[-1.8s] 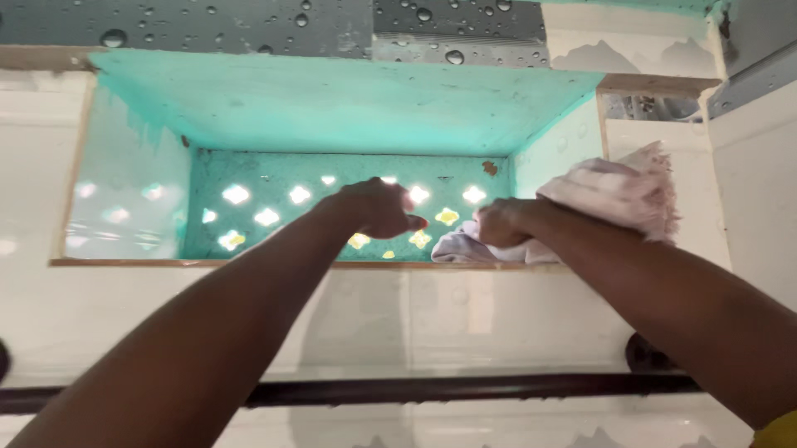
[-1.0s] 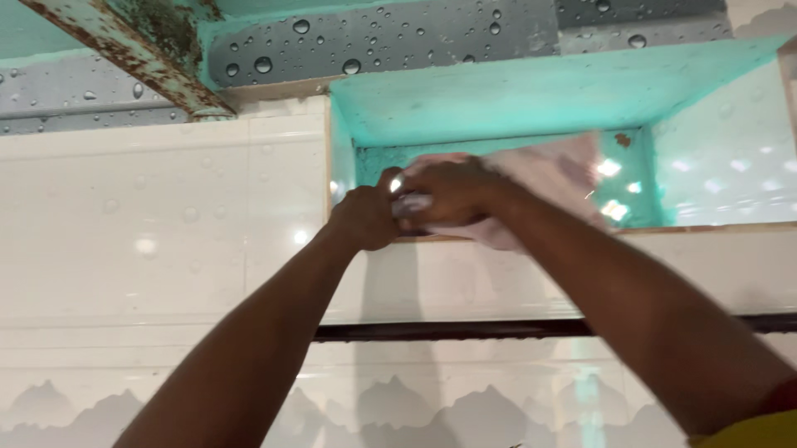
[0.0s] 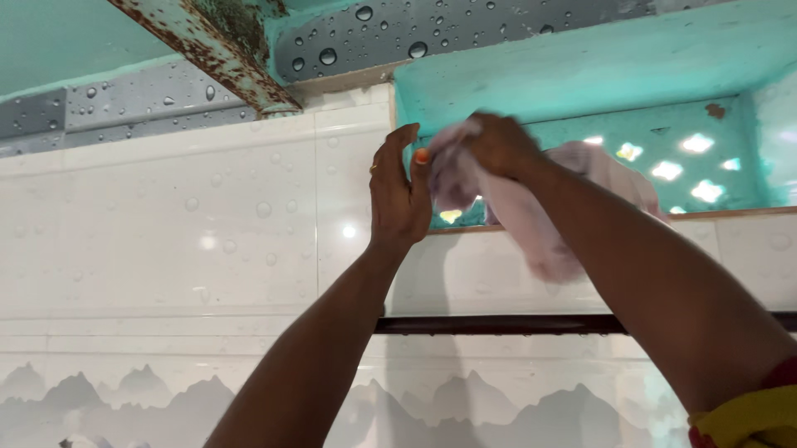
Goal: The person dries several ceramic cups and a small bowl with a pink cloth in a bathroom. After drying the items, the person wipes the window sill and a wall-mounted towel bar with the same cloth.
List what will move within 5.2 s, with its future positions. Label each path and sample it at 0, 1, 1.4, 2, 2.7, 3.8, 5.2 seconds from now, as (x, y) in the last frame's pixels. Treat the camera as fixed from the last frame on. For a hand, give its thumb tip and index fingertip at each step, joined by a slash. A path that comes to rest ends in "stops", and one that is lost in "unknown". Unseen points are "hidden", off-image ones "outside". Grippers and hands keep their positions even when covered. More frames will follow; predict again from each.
pink fringed cloth: (529, 205) (530, 234) (563, 245) (549, 311) (559, 302) outside (607, 299)
left hand: (422, 151)/(412, 128) (450, 146)/(445, 145) (451, 147)/(458, 161) (511, 227)/(492, 254) (517, 265)/(501, 251) (674, 436)/(671, 387) (556, 405)/(521, 364)
right hand: (457, 192)/(458, 178) (442, 226)/(433, 222) (452, 238)/(448, 218) (506, 293)/(493, 292) (468, 363)/(465, 324) outside (523, 295)/(515, 245)

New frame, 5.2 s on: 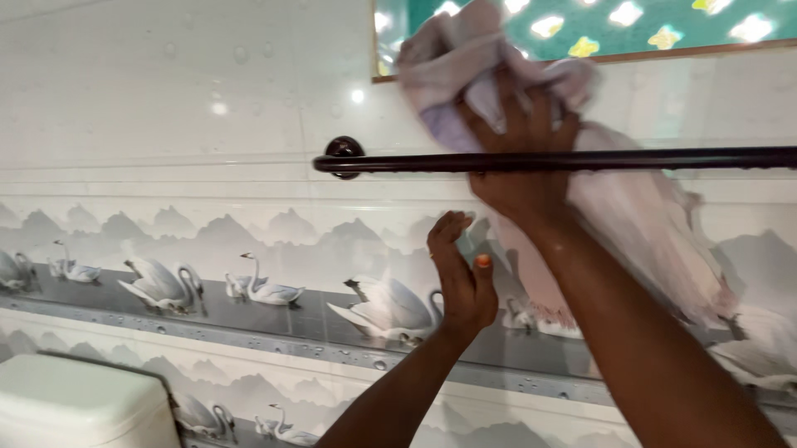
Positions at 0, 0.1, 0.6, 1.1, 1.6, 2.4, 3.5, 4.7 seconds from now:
pink fringed cloth: (560, 156) (540, 175) (467, 331) (407, 300) (403, 222) (553, 216) outside outside
left hand: (484, 254)/(466, 219) (456, 258)/(440, 228) (347, 287)/(346, 273) (257, 278)/(270, 265) (246, 181)/(280, 177) (488, 178)/(477, 163) outside outside
right hand: (477, 153)/(469, 96) (451, 166)/(439, 112) (399, 346)/(380, 305) (398, 316)/(391, 278) (316, 174)/(318, 153) (494, 164)/(493, 146) outside outside

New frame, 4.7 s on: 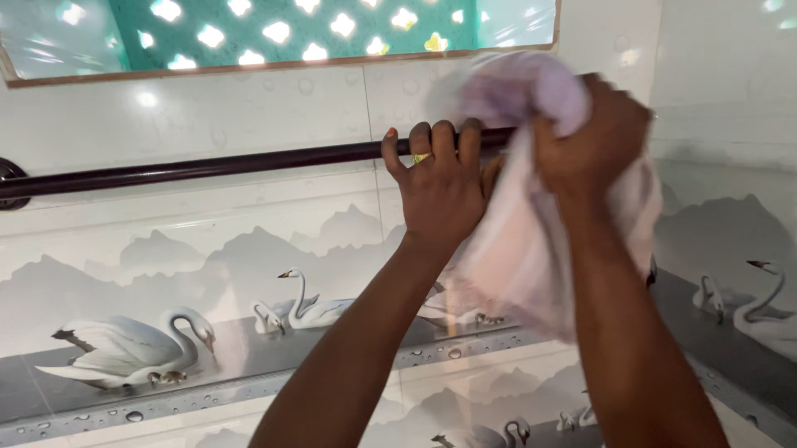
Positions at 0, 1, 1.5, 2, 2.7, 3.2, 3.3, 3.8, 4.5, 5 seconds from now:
pink fringed cloth: (536, 193) (188, 267) (1, 271) (128, 349) (304, 192) (401, 216) (353, 232) (266, 401) (471, 275) (367, 404)
left hand: (488, 155)/(466, 129) outside outside outside (255, 314)/(257, 277) (295, 327)/(292, 295) (268, 322)/(259, 291) (228, 346)/(214, 323) (389, 354)/(379, 327) (341, 385)/(318, 386)
right hand: (524, 118)/(569, 75) (90, 196)/(43, 136) outside (59, 384)/outside (308, 139)/(288, 88) (392, 208)/(411, 166) (350, 244)/(361, 203) (241, 408)/(238, 371) (423, 302)/(431, 265) (358, 434)/(355, 380)

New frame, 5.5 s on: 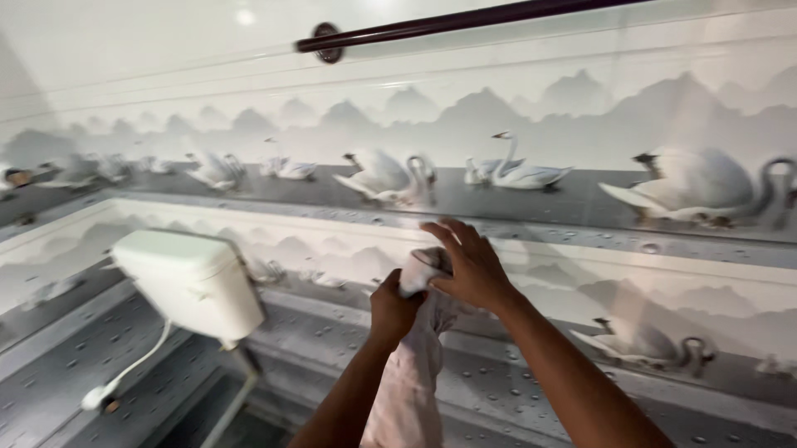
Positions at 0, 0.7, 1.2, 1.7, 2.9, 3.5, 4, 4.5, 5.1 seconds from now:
pink fringed cloth: (411, 348) (221, 447) outside outside outside hidden hidden hidden hidden
left hand: (426, 292)/(412, 277) outside outside outside outside unknown
right hand: (431, 282)/(425, 230) (220, 355)/(195, 327) outside/(127, 445) outside outside unknown

